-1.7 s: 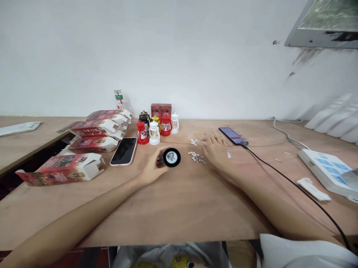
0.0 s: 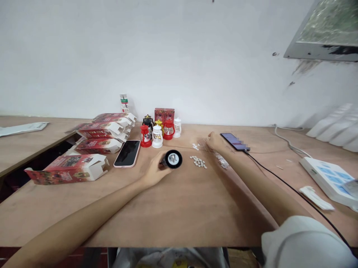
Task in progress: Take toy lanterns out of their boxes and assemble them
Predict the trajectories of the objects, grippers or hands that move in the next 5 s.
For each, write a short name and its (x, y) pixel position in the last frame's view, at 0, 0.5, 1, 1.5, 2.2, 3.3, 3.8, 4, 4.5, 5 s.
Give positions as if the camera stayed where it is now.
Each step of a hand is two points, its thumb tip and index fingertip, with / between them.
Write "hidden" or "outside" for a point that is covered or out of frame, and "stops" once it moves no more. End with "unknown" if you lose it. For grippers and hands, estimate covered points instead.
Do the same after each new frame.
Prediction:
black toy lantern: (172, 159) (171, 160) (171, 159) (171, 159) (171, 160) (173, 161) (171, 159) (171, 158) (176, 166) (174, 164)
left hand: (174, 168)/(172, 153) (174, 168)/(172, 154) (175, 167)/(173, 153) (175, 167)/(173, 154) (172, 168)/(173, 155) (175, 169)/(174, 156) (173, 167)/(174, 156) (175, 164)/(174, 155) (175, 174)/(177, 157) (174, 171)/(174, 155)
right hand: (208, 140)/(209, 137) (203, 144)/(205, 148) (218, 155)/(215, 156) (206, 143)/(201, 144) (179, 167)/(170, 165) (177, 172)/(173, 173) (175, 172)/(174, 167) (177, 170)/(173, 167) (178, 174)/(179, 165) (178, 171)/(183, 164)

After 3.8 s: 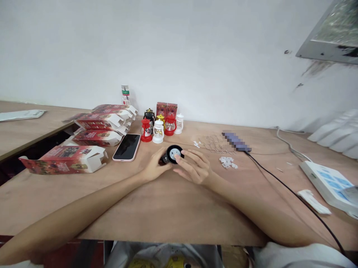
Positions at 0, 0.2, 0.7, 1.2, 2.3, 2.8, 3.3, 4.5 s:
black toy lantern: (171, 156) (172, 154) (176, 162) (174, 160) (172, 161) (173, 160) (172, 160) (174, 163)
left hand: (173, 163)/(174, 152) (175, 161)/(174, 151) (174, 170)/(178, 154) (174, 167)/(175, 152) (171, 167)/(170, 154) (170, 166)/(171, 152) (170, 167)/(171, 150) (170, 170)/(174, 156)
right hand: (175, 168)/(175, 164) (177, 166)/(173, 163) (178, 170)/(181, 161) (179, 167)/(184, 160) (177, 168)/(179, 162) (178, 169)/(182, 160) (191, 154)/(190, 148) (198, 149)/(196, 146)

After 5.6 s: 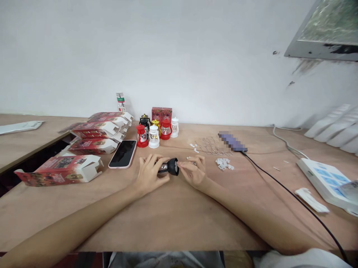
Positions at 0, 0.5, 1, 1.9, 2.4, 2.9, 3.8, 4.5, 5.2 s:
black toy lantern: (169, 167) (166, 163) (164, 163) (164, 167) (161, 162) (154, 153) (168, 164) stops
left hand: (165, 173)/(169, 160) (165, 168)/(165, 155) (163, 170)/(163, 156) (167, 173)/(167, 158) (165, 167)/(163, 155) (154, 150)/(146, 148) (165, 158)/(161, 156) stops
right hand: (181, 165)/(179, 166) (176, 175)/(176, 160) (201, 165)/(204, 152) (220, 151)/(228, 145) (226, 145)/(238, 137) (180, 179)/(171, 179) (180, 176)/(183, 160) (180, 176)/(183, 158) (179, 176)/(185, 156)

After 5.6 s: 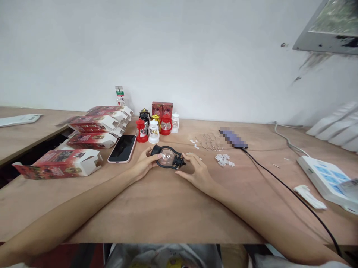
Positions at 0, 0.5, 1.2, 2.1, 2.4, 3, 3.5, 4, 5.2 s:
black toy lantern: (167, 157) (168, 158) (167, 157) (175, 149) (175, 155) (178, 161) stops
red cardboard lantern box: (60, 164) (60, 164) (60, 164) (60, 164) (60, 164) (73, 164) (121, 103) (163, 93) (162, 88)
left hand: (164, 155)/(161, 149) (166, 154)/(162, 150) (163, 152)/(161, 151) (176, 160)/(171, 156) (166, 178)/(167, 164) (81, 170)/(88, 148) (133, 125)/(124, 88) (166, 107)/(162, 78) (164, 96)/(162, 82)
right hand: (177, 171)/(181, 156) (177, 171)/(181, 158) (178, 170)/(181, 156) (175, 160)/(162, 152) (174, 161)/(164, 154) (175, 170)/(168, 168) (170, 123)/(164, 112) (176, 97)/(176, 89) (177, 89)/(171, 73)

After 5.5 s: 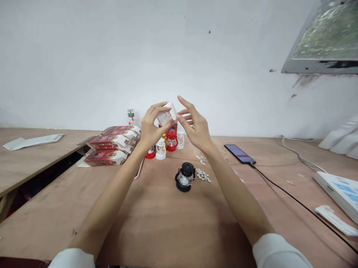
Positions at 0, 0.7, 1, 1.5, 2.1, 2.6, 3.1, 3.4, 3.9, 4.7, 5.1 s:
black toy lantern: (185, 177) (185, 177) (185, 177) (185, 177) (185, 177) (185, 177) (185, 134) (201, 116) (193, 122) (189, 125) (190, 129)
red cardboard lantern box: (167, 115) (168, 115) (167, 117) (169, 119) (161, 118) (163, 127) (176, 124) (182, 137) (186, 145) stops
left hand: (173, 120)/(171, 110) (177, 127)/(180, 110) (176, 128)/(178, 108) (178, 131)/(180, 110) (162, 114)/(147, 97) (165, 131)/(159, 110) (175, 140)/(171, 120) (181, 145)/(177, 123) (187, 147)/(181, 126) (186, 147)/(181, 131) (186, 147)/(185, 128)
right hand: (178, 117)/(177, 99) (178, 118)/(180, 112) (178, 118)/(180, 112) (176, 122)/(180, 106) (171, 136)/(161, 137) (190, 176)/(183, 164) (197, 117)/(188, 117) (217, 95)/(205, 99) (191, 111)/(193, 110) (186, 121)/(188, 119) (188, 125)/(186, 125)

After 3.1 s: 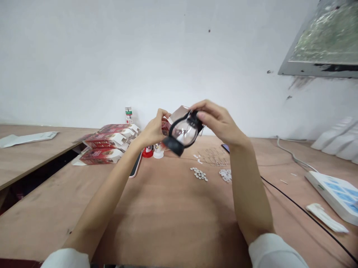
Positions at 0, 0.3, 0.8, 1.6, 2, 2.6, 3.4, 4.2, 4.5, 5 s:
black toy lantern: (183, 132) (199, 116) (191, 121) (187, 125) (188, 128) (191, 132) (191, 134) (189, 128) (188, 137) (179, 155)
red cardboard lantern box: (175, 123) (179, 136) (183, 144) (182, 147) (181, 145) (181, 150) (178, 155) (178, 147) (184, 152) (179, 166)
left hand: (173, 139)/(170, 119) (178, 144)/(175, 122) (185, 146)/(179, 125) (184, 146)/(179, 130) (183, 146)/(183, 127) (183, 153)/(191, 126) (178, 155)/(187, 134) (178, 149)/(178, 130) (184, 156)/(180, 133) (176, 168)/(172, 146)
right hand: (195, 115)/(187, 116) (215, 94)/(204, 99) (189, 110)/(191, 109) (184, 121)/(186, 119) (186, 124)/(184, 124) (190, 121)/(192, 114) (188, 124)/(189, 119) (186, 134)/(183, 122) (187, 143)/(182, 137) (190, 143)/(177, 139)

